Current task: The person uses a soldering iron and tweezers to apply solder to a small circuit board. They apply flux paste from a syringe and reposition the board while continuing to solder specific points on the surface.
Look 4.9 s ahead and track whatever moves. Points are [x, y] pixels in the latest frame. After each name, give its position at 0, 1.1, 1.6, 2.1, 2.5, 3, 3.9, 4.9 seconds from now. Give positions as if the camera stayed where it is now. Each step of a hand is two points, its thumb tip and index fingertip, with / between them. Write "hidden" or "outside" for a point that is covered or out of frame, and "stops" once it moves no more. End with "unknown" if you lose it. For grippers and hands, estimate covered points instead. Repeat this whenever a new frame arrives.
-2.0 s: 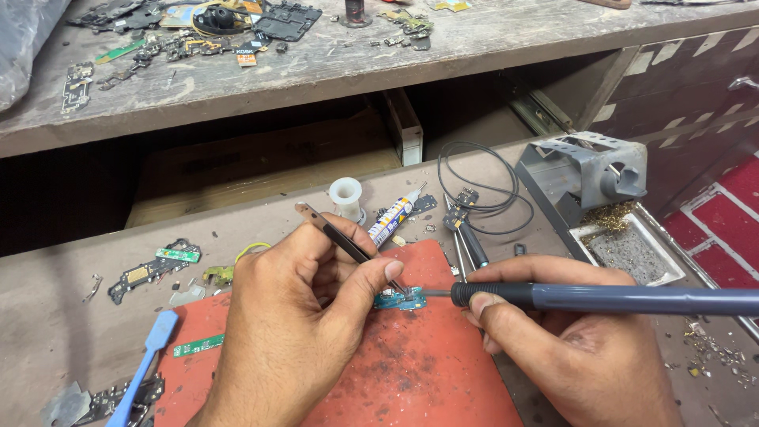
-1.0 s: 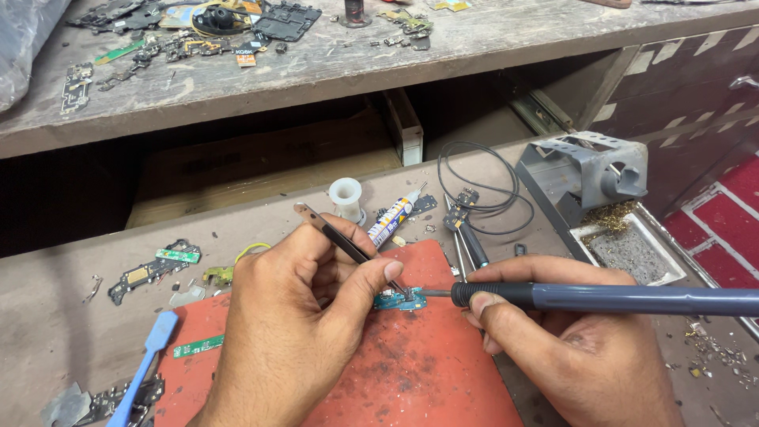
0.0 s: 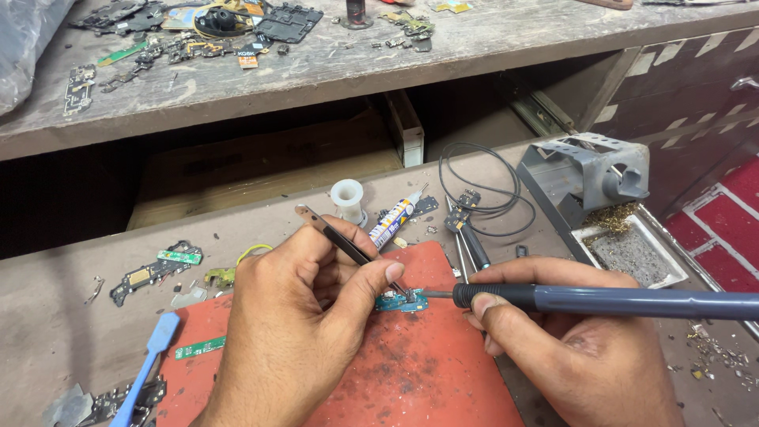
right hand: [487, 303]/[478, 284] [487, 304]/[482, 284] [486, 309]/[480, 289] stops

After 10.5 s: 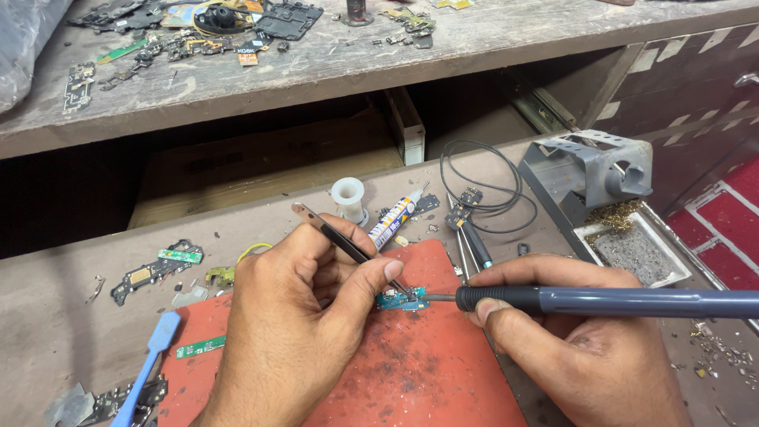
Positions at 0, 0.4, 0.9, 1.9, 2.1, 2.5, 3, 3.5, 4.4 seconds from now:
blue-handled soldering iron: [591, 300] [592, 300] [595, 301] [601, 301] [600, 301] [601, 299] [613, 290] stops
dark metal tweezers: [347, 246] [349, 246] [351, 250] [365, 258] [365, 258] [365, 257] [346, 240] [390, 285] [387, 309]
small blue circuit board: [402, 300] [402, 300] [402, 300] [410, 302] [410, 302] [410, 301] [426, 305] [426, 305] [417, 295]
left hand: [391, 260]/[374, 261] [388, 265]/[371, 259] [388, 266]/[377, 267] [400, 279]/[385, 273] [403, 278]/[386, 273] [405, 273]/[387, 267] [391, 254]/[376, 250] [379, 298]/[410, 267] [374, 316]/[392, 289]
right hand: [490, 313]/[482, 289] [491, 311]/[483, 288] [497, 305]/[488, 278] [504, 296]/[495, 270] [506, 298]/[497, 271] [507, 297]/[503, 268] [523, 275]/[514, 249] stops

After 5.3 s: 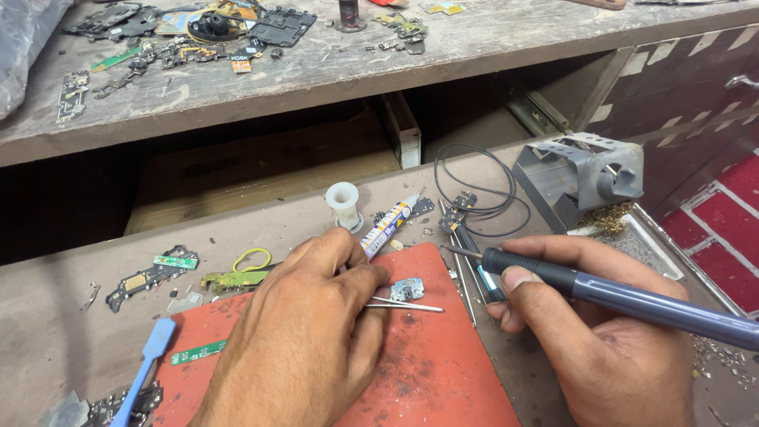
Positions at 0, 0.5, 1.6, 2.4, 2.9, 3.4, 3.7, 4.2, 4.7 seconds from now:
blue-handled soldering iron: [602, 293] [601, 292] [599, 303] [624, 290] [623, 293] [623, 291] [623, 290] [611, 294] [608, 298]
dark metal tweezers: [377, 302] [344, 251] [316, 234] [419, 269] [439, 293] [425, 321] stops
flux paste syringe: [379, 234] [379, 234] [379, 234] [379, 234] [379, 234] [370, 249] [375, 229] [324, 190] [328, 217]
left hand: [370, 311]/[376, 283] [346, 264]/[366, 225] [344, 258]/[330, 216] [403, 301]/[404, 284] [426, 312]/[433, 284] [346, 302]/[325, 265] [335, 267]/[326, 248] [253, 177]/[215, 121] [276, 174]/[230, 109]
right hand: [514, 278]/[507, 249] [514, 277]/[507, 249] [507, 286]/[502, 256] [538, 264]/[535, 238] [534, 266]/[528, 240] [533, 267]/[529, 242] [534, 266]/[530, 242] [520, 271]/[516, 242] [521, 274]/[520, 246]

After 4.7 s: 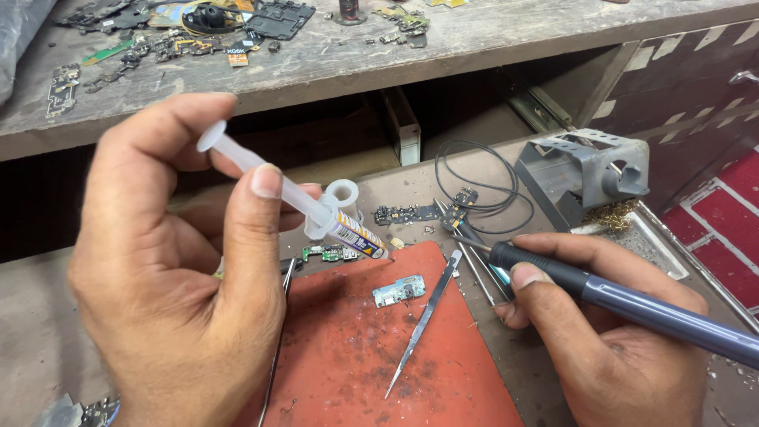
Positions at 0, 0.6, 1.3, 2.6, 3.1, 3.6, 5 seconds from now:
blue-handled soldering iron: [611, 298] [590, 313] [587, 316] [583, 315] [584, 315] [583, 319] [573, 323]
flux paste syringe: [320, 216] [320, 196] [322, 206] [328, 213] [330, 215] [329, 215] [314, 211]
left hand: [267, 171]/[218, 104] [334, 207]/[197, 79] [344, 234]/[237, 90] [356, 240]/[243, 97] [357, 239]/[248, 92] [361, 240]/[246, 96] [336, 231]/[220, 89]
right hand: [521, 273]/[520, 244] [494, 296]/[494, 265] [488, 301]/[488, 270] [483, 302]/[480, 271] [485, 300]/[481, 269] [480, 311]/[476, 285] [471, 317]/[470, 289]

